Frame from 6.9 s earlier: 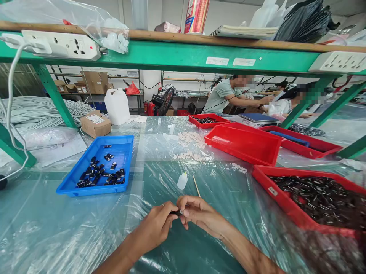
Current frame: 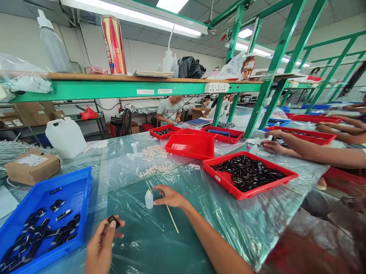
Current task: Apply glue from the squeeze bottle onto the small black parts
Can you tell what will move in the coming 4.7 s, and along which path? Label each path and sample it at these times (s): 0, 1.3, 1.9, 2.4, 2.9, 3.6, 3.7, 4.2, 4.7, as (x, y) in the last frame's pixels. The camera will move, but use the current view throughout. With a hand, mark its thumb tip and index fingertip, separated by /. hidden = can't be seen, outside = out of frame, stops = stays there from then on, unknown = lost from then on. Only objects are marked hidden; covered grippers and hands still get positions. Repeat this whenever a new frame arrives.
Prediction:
small translucent glue squeeze bottle: (149, 200) (155, 193) (161, 214) (164, 221) (165, 224) (168, 227) (168, 227) (169, 230) (169, 232)
small black plastic part: hidden hidden (144, 242) (148, 247) (148, 247) (147, 247) (147, 247) (148, 249) (149, 252)
right hand: (157, 190)/(159, 190) (158, 188)/(146, 186) (158, 194)/(147, 215) (163, 205)/(154, 229) (164, 210)/(155, 235) (165, 210)/(156, 235) (164, 212)/(157, 236) (165, 216)/(159, 241) (168, 220)/(159, 246)

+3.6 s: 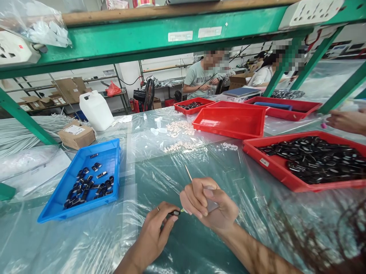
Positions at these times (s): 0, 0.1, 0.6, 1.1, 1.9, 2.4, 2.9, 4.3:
small translucent glue squeeze bottle: (205, 205) (205, 206) (207, 210) (207, 212) (209, 199) (199, 175) (203, 179) (213, 213)
left hand: (176, 215)/(182, 210) (176, 215)/(182, 210) (176, 215)/(182, 214) (178, 219)/(184, 213) (178, 220)/(183, 215) (172, 218)/(173, 221) (174, 217)/(177, 212) (177, 221)/(176, 221)
right hand: (205, 189)/(189, 211) (205, 191)/(190, 212) (209, 197)/(193, 218) (213, 202)/(194, 223) (216, 183)/(192, 209) (214, 158)/(183, 161) (218, 160)/(186, 169) (218, 208)/(197, 226)

